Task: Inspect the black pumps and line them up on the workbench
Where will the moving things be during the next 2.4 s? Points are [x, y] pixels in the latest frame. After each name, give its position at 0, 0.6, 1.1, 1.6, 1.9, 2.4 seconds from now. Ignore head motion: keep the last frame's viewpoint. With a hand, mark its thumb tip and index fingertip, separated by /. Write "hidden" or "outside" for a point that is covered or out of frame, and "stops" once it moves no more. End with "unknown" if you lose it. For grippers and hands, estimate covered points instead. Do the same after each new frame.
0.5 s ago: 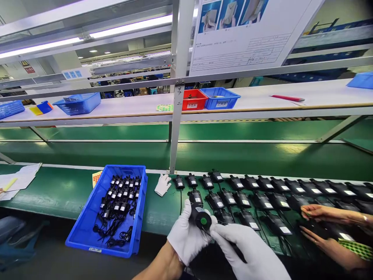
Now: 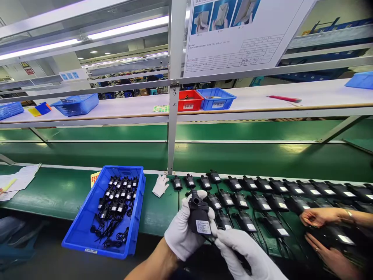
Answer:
black pump with white label and cord: [199, 217] [217, 226] [215, 229] [216, 232] [215, 234] [211, 233]
left hand: [183, 197]/[205, 195] [233, 241]/[199, 194] [233, 244]/[198, 195] [237, 252]/[199, 196] [236, 252]/[199, 196] [231, 251]/[194, 197]

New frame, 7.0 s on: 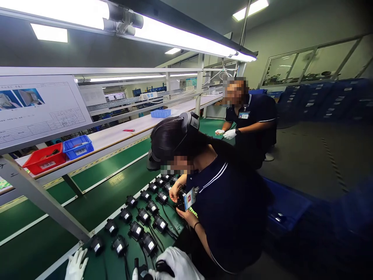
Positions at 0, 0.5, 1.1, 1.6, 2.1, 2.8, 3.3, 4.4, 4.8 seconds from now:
black pump with white label and cord: [144, 274] [140, 278] [135, 271] [127, 264] [126, 257] [135, 271] [139, 274] [130, 279] outside
right hand: [152, 274]/[161, 267] [147, 279]/[157, 270] [148, 257]/[151, 257] [144, 267]/[149, 269] [158, 250]/[150, 248] [159, 259]/[152, 251] [166, 260]/[159, 250] [148, 263]/[143, 260] [135, 264]/[136, 263]

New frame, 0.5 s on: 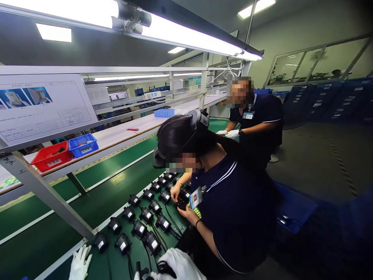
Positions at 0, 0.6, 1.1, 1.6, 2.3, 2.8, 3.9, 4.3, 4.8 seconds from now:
black pump with white label and cord: [145, 275] [141, 268] [133, 260] [133, 253] [141, 268] [145, 271] [137, 275] [127, 279] outside
right hand: [152, 276]/[162, 268] [154, 254]/[156, 254] [150, 264]/[156, 266] [165, 248]/[156, 246] [166, 257]/[157, 249] [172, 258]/[164, 248] [155, 260]/[149, 257] [142, 261]/[142, 260] [107, 278]/outside

